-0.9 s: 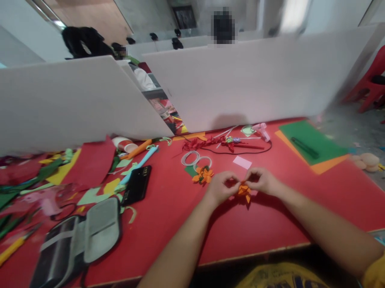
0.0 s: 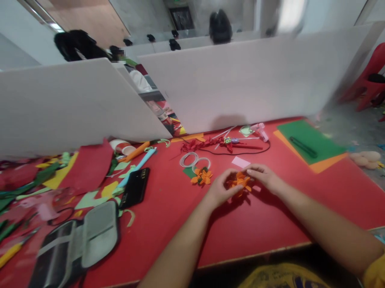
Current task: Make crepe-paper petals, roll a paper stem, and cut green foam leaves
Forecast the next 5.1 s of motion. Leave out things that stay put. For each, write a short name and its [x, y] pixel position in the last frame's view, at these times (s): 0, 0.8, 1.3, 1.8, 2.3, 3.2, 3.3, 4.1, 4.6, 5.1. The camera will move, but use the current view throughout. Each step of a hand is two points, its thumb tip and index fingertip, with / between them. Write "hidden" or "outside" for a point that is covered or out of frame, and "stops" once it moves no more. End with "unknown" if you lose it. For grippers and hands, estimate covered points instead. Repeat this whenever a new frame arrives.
orange crepe-paper flower: [242, 183] [242, 188] [240, 199] [242, 199] [243, 199] [243, 194] [243, 195] [242, 194] stops
left hand: [242, 186]/[240, 176] [242, 185]/[241, 179] [241, 182]/[238, 188] [243, 189]/[240, 188] [244, 189]/[239, 189] [242, 187]/[239, 186] [243, 186]/[239, 185] [241, 187]/[238, 185] stops
right hand: [246, 172]/[244, 173] [243, 180]/[248, 179] [242, 190]/[246, 187] [241, 189]/[246, 186] [242, 191]/[246, 187] [242, 188]/[246, 185] [243, 188]/[246, 185] [242, 187]/[245, 184] [245, 185]/[243, 184] [245, 184]/[240, 184]

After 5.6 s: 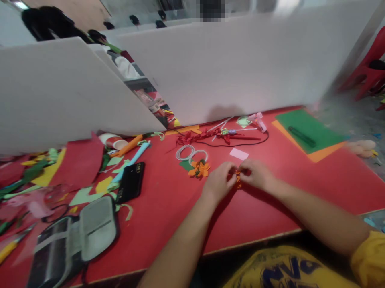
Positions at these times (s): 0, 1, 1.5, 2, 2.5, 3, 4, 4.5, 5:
orange crepe-paper flower: [238, 180] [237, 182] [240, 186] [240, 186] [239, 181] [238, 178] [236, 174] [237, 172] [238, 166]
left hand: [234, 175]/[236, 173] [231, 177]/[234, 178] [236, 175]/[237, 175] [239, 175]/[238, 176] [237, 173]/[239, 170] [242, 173]/[240, 175] [237, 171]/[232, 158] [236, 171]/[231, 158] [234, 170]/[232, 161]
right hand: [240, 176]/[239, 177] [240, 177]/[238, 178] [241, 174]/[238, 174] [239, 175]/[239, 178] [243, 170]/[242, 172] [241, 172]/[240, 174] [240, 175]/[241, 171] [240, 173]/[246, 172] [243, 169]/[245, 171]

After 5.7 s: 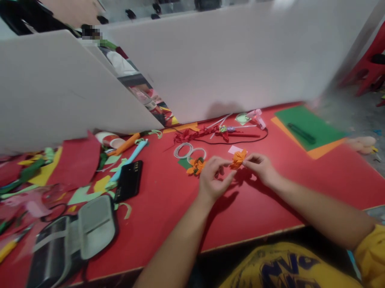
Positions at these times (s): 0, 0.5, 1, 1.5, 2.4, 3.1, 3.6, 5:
orange crepe-paper flower: [239, 159] [237, 160] [238, 165] [237, 171] [240, 169] [239, 166] [239, 165] [238, 169]
left hand: [235, 170]/[232, 165] [233, 166]/[231, 163] [233, 168]/[235, 166] [235, 171]/[236, 170] [236, 172]/[238, 170] [236, 171]/[237, 171] [237, 171]/[238, 172] [234, 171]/[233, 173]
right hand: [242, 162]/[245, 165] [236, 166]/[240, 168] [240, 169]/[243, 169] [239, 175]/[238, 173] [241, 173]/[238, 174] [242, 173]/[237, 174] [244, 172]/[239, 172] [240, 171]/[240, 173]

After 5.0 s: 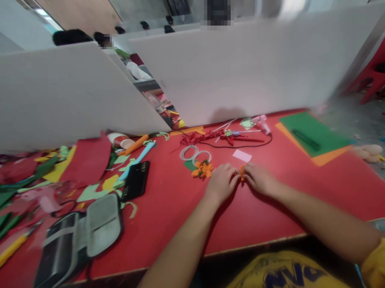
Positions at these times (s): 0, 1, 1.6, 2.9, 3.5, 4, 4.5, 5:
left hand: [238, 175]/[237, 177] [238, 172]/[237, 174] [238, 172]/[238, 174] [238, 172]/[239, 172] [238, 172]/[238, 172] [238, 170]/[239, 169] [239, 177]/[241, 177] [240, 178]/[241, 178]

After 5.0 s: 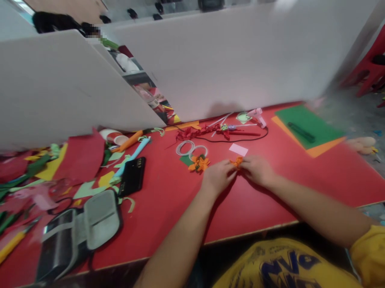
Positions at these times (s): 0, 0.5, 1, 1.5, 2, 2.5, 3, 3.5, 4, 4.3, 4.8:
left hand: [236, 171]/[237, 172] [237, 172]/[235, 176] [228, 159]/[229, 158] [234, 164]/[233, 160] [235, 164]/[234, 160] [235, 164]/[235, 157] [236, 166]/[237, 160] [234, 161]/[235, 156] [235, 162]/[238, 159] [236, 162]/[238, 161] [239, 168]/[234, 160]
right hand: [239, 170]/[238, 171] [241, 170]/[243, 171] [243, 166]/[240, 167] [241, 169]/[237, 170] [241, 170]/[237, 170] [241, 164]/[241, 165] [239, 167]/[247, 165] [242, 160]/[244, 157] [240, 167]/[237, 165] [241, 170]/[241, 166] [241, 163]/[242, 160]

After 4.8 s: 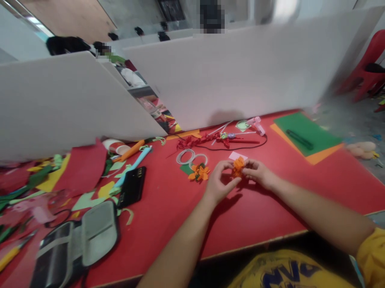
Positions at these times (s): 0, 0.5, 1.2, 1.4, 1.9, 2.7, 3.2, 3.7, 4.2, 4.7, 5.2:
left hand: [239, 177]/[234, 168] [241, 178]/[239, 170] [240, 177]/[238, 169] [240, 175]/[239, 169] [238, 173]/[237, 171] [233, 169]/[235, 169] [234, 171]/[236, 168] [238, 175]/[239, 169] [239, 176]/[241, 171] [239, 178]/[240, 171] [241, 179]/[241, 171]

